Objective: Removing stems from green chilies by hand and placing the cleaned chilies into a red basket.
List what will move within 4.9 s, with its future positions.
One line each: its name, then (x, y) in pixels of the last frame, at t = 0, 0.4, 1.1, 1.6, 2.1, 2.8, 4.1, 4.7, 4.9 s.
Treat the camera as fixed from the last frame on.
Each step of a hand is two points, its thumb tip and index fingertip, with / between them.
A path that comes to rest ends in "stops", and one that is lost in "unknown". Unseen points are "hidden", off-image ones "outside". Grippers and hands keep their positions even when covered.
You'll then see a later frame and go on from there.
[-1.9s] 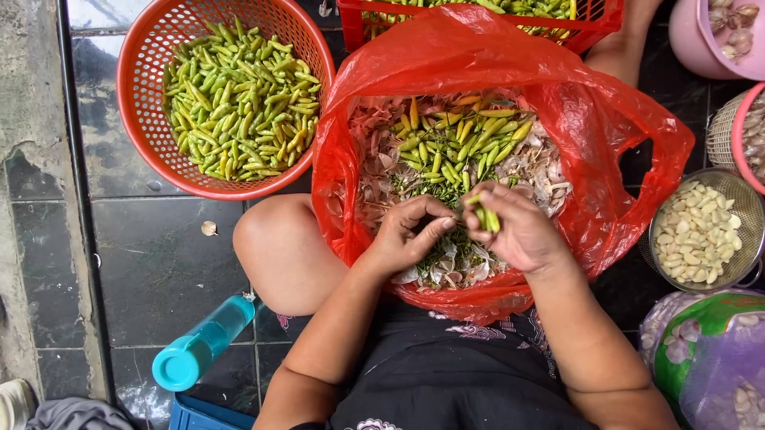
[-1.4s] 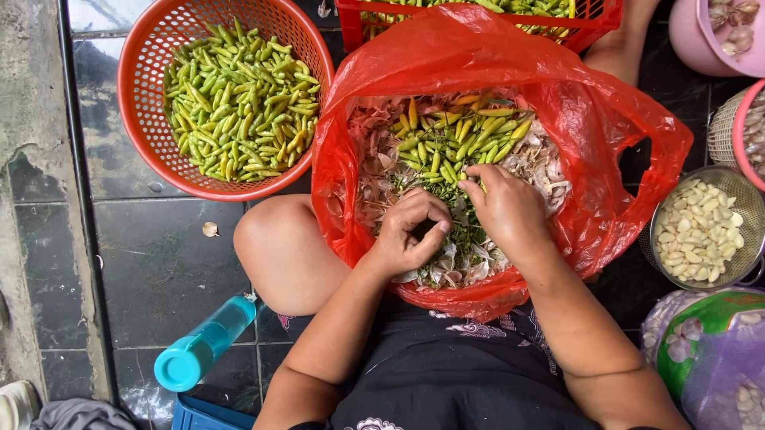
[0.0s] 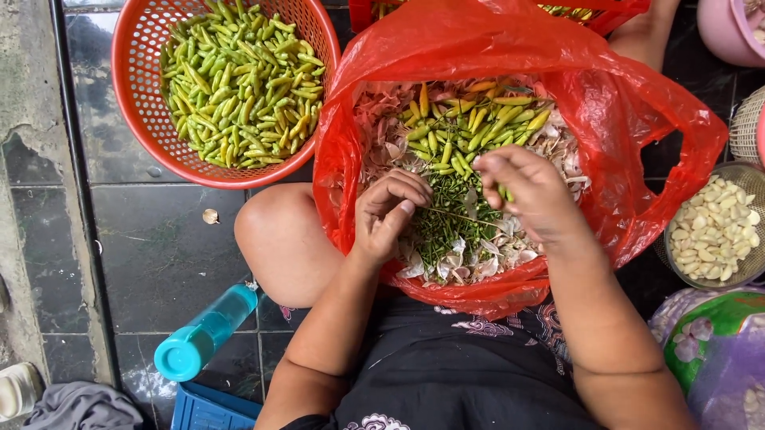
handful of green chilies: (503, 189) (494, 197) (478, 212) (511, 214) (496, 202) (474, 219) (496, 202) (475, 201) (477, 202)
left hand: (415, 204)/(425, 205) (411, 183)/(416, 177) (439, 195)/(438, 202) (424, 171)/(426, 164) (432, 162)/(426, 162) (447, 215)/(444, 215) (449, 172)/(449, 167) (442, 193)/(439, 198) (443, 193)/(442, 200)
right hand: (495, 162)/(480, 167) (449, 175)/(451, 166) (456, 208)/(449, 197) (501, 201)/(495, 201) (487, 182)/(479, 181) (460, 195)/(454, 199) (489, 170)/(477, 168) (448, 201)/(453, 191) (453, 200)/(453, 194)

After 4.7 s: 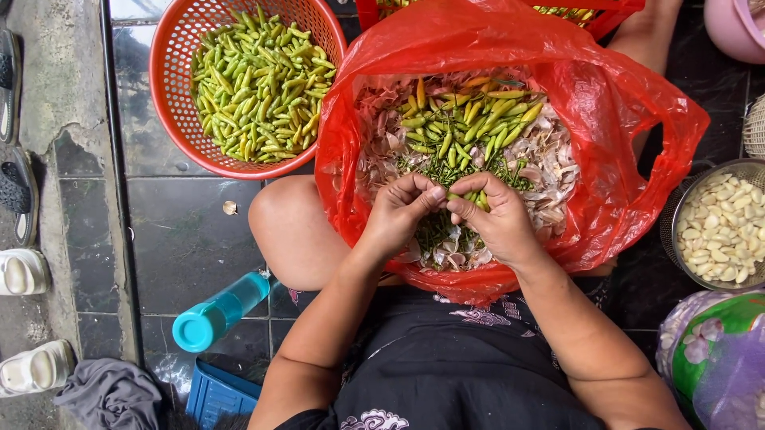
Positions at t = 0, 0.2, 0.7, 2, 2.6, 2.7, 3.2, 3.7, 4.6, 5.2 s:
handful of green chilies: (476, 199) (479, 200) (490, 200) (500, 205) (480, 205) (482, 204) (476, 211) (494, 200) (490, 203) (473, 228)
yellow-orange chili: (421, 93) (421, 93) (421, 93) (421, 93) (421, 93) (421, 93) (421, 93) (421, 93) (455, 204) hidden
left hand: (443, 191)/(441, 196) (444, 191)/(443, 198) (462, 208)/(459, 200) (454, 138)/(440, 135) (447, 199)/(447, 189) (438, 197)/(440, 188) (431, 192)/(435, 191) (417, 99)/(409, 94) (445, 212)/(448, 200) (443, 231)/(440, 241)
right hand: (449, 199)/(454, 189) (455, 198)/(455, 193) (462, 199)/(467, 193) (498, 177)/(489, 183) (466, 191)/(461, 187) (462, 196)/(458, 190) (463, 195)/(459, 190) (494, 179)/(486, 179) (467, 195)/(467, 192) (466, 198)/(453, 207)

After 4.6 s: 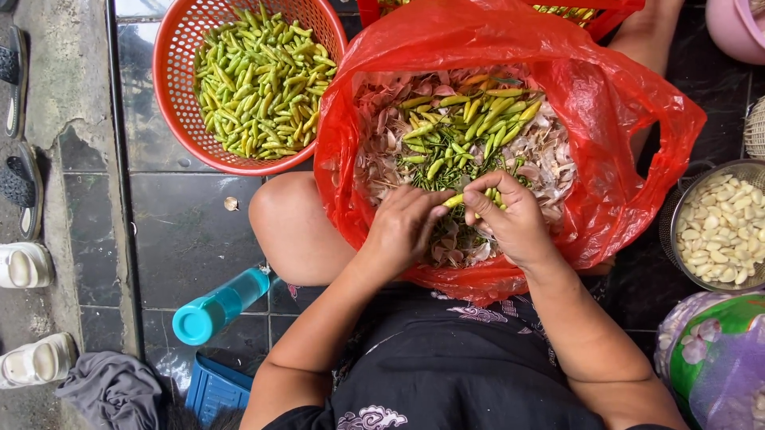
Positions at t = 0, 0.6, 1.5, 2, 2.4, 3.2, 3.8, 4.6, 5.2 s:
handful of green chilies: (490, 201) (473, 225) (477, 197) (471, 212) (479, 220) (478, 206) (478, 210) (469, 206) (483, 213)
left hand: (445, 209)/(448, 197) (443, 227)/(439, 238) (447, 194)/(444, 190) (430, 210)/(431, 206) (426, 213)/(429, 206) (436, 182)/(436, 170) (431, 135)/(422, 133) (423, 183)/(421, 199) (417, 142)/(405, 135)
right hand: (468, 192)/(468, 189) (466, 196)/(453, 205) (459, 199)/(460, 189) (446, 213)/(444, 201) (466, 208)/(455, 202) (483, 172)/(459, 177) (469, 194)/(466, 189) (445, 215)/(450, 201) (476, 197)/(467, 186)

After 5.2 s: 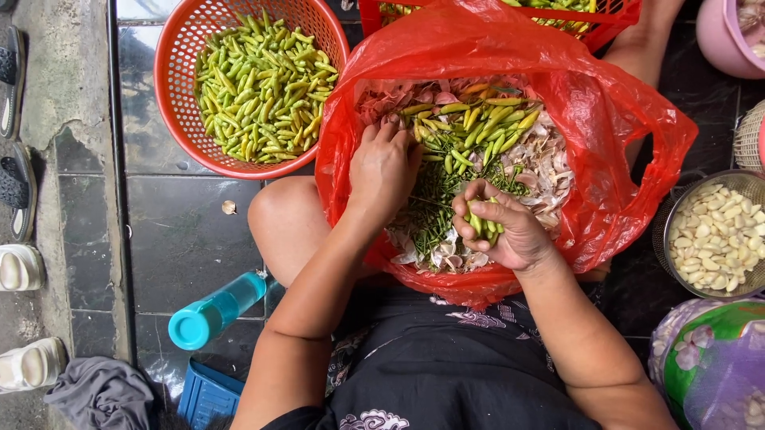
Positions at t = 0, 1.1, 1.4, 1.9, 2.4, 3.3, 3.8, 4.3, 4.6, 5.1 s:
handful of green chilies: (483, 222) (473, 219) (475, 218) (474, 218) (495, 216) (475, 212) (467, 218) (340, 155) (238, 89) hidden
left hand: (419, 151)/(407, 144) (437, 223)/(437, 227) (445, 228)/(440, 223) (442, 221)/(439, 219) (440, 203)/(427, 198) (446, 193)/(441, 193) (433, 186)/(432, 196) (407, 185)/(410, 174) (405, 180)/(418, 174) (409, 142)/(420, 130)
right hand: (477, 207)/(468, 195) (460, 212)/(453, 205) (465, 202)/(458, 198) (456, 208)/(454, 200) (495, 196)/(487, 193) (460, 202)/(464, 191) (454, 207)/(452, 199) (320, 121)/(322, 125) (262, 46)/(282, 31) (495, 165)/(485, 147)

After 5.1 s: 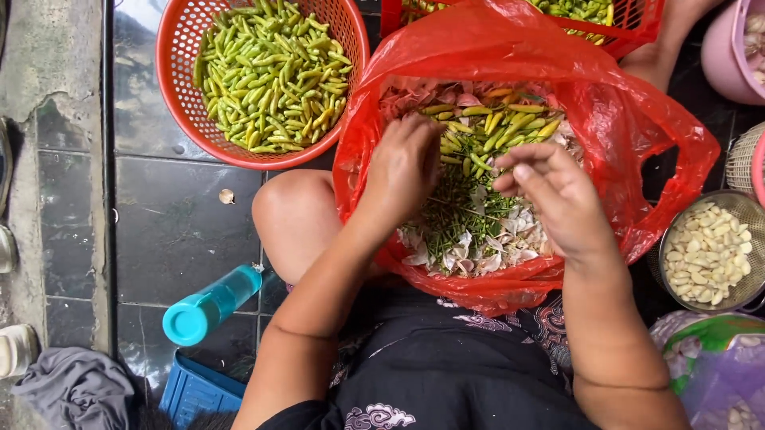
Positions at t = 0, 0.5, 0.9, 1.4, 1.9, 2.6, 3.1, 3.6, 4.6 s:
small bunch of green chilies: hidden hidden (469, 207) (493, 207) (494, 201) (470, 211) (502, 198) (505, 210) (469, 215)
left hand: (433, 139)/(445, 128) (434, 123)/(430, 120) (460, 213)/(454, 218) (442, 165)/(447, 159) (439, 136)/(438, 136) (465, 214)/(460, 215) (449, 155)/(445, 150) (430, 106)/(413, 107) (450, 204)/(449, 209)
right hand: (520, 167)/(510, 149) (520, 185)/(516, 171) (484, 194)/(468, 197) (513, 185)/(498, 201) (508, 181)/(499, 185) (472, 201)/(465, 202) (514, 185)/(505, 189) (508, 181)/(502, 190) (473, 212)/(467, 209)

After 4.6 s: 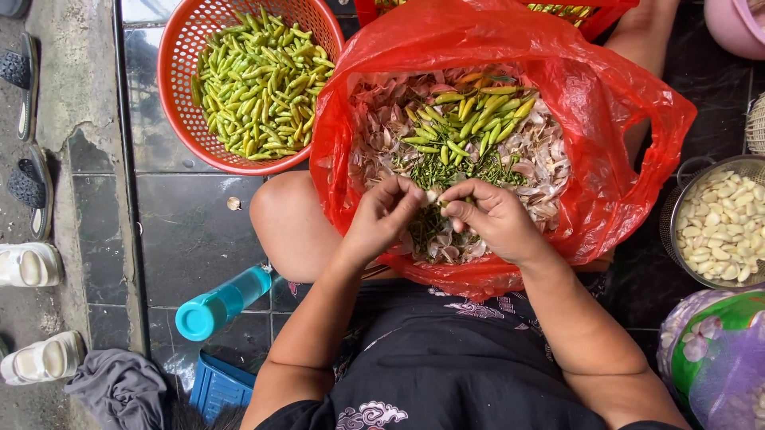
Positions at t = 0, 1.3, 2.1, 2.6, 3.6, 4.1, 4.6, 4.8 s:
small bunch of green chilies: (445, 204) (481, 199) (453, 189) (463, 210) (493, 194) (470, 209) (499, 186) (505, 184)
left hand: (422, 194)/(423, 200) (427, 209)/(422, 201) (450, 208)/(442, 191) (434, 200)/(434, 204) (417, 152)/(414, 149) (438, 205)/(436, 206) (442, 203)/(439, 189) (442, 147)/(447, 144)
right hand: (449, 201)/(442, 199) (464, 201)/(459, 198) (451, 186)/(449, 184) (436, 214)/(442, 205) (492, 170)/(479, 169) (462, 187)/(455, 191) (508, 159)/(498, 169) (517, 159)/(504, 160)

